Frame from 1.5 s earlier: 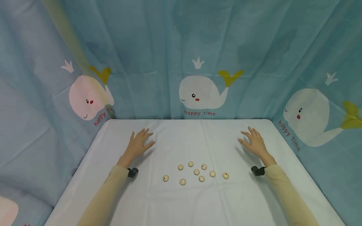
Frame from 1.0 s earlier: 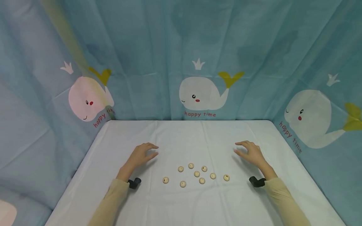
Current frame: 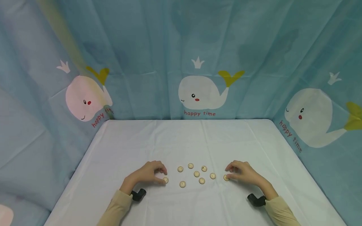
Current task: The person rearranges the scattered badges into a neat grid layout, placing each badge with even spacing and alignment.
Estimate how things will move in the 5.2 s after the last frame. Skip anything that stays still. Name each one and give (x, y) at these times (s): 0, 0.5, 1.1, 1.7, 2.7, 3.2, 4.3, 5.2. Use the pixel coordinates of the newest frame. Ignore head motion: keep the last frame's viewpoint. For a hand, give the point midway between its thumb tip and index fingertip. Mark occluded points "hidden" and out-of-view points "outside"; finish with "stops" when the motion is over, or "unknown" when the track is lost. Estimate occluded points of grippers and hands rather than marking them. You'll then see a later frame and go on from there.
round cream badge: (226, 178) (226, 177) (225, 175) (222, 171) (217, 157) (214, 151) (211, 144) (210, 144)
right hand: (225, 176) (224, 179) (222, 178) (220, 174) (214, 160) (211, 153) (208, 145) (210, 145)

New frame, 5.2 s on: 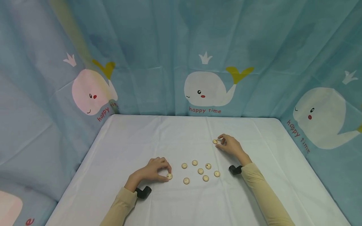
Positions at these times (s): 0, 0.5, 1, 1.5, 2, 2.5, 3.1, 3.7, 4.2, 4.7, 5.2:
round cream badge: (217, 174) (217, 174) (217, 174) (217, 174) (217, 174) (217, 174) (217, 174) (217, 171) (219, 166) (221, 158) (224, 152)
right hand: (214, 143) (215, 150) (215, 157) (213, 165) (213, 173) (214, 177) (214, 177) (215, 174) (217, 168) (219, 160) (222, 154)

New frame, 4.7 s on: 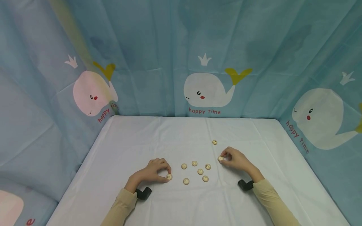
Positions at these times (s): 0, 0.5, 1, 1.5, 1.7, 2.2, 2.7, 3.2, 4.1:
round cream badge: (221, 158) (223, 152) (226, 147) (227, 144) stops
right hand: (218, 161) (221, 154) (224, 148) (225, 146) (226, 145) (226, 144) (224, 145) (221, 149) (211, 157)

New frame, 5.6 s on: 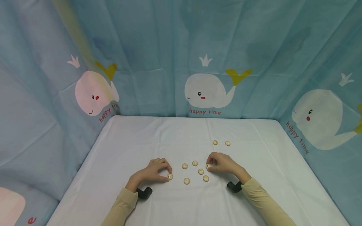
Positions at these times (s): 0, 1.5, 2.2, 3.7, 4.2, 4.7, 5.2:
round cream badge: (209, 166) (215, 159) (221, 154) (237, 145) (239, 143) stops
right hand: (205, 169) (211, 162) (218, 157) (234, 146) (237, 145) stops

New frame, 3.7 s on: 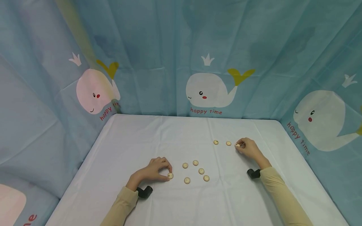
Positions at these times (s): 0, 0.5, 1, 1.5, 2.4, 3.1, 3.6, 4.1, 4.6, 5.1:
right hand: (235, 146) (238, 145) (239, 144) (239, 144) (235, 147) (228, 151) (222, 154) (217, 157) (212, 161) (209, 166)

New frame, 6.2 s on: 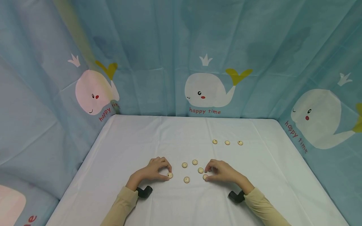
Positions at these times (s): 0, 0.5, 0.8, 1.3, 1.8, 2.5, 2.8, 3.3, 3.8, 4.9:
round cream badge: (205, 177) (205, 177) (205, 177) (206, 173) (211, 166) (215, 157) (216, 154) stops
right hand: (202, 178) (203, 180) (203, 180) (203, 176) (208, 169) (212, 159) (213, 156) (214, 154) stops

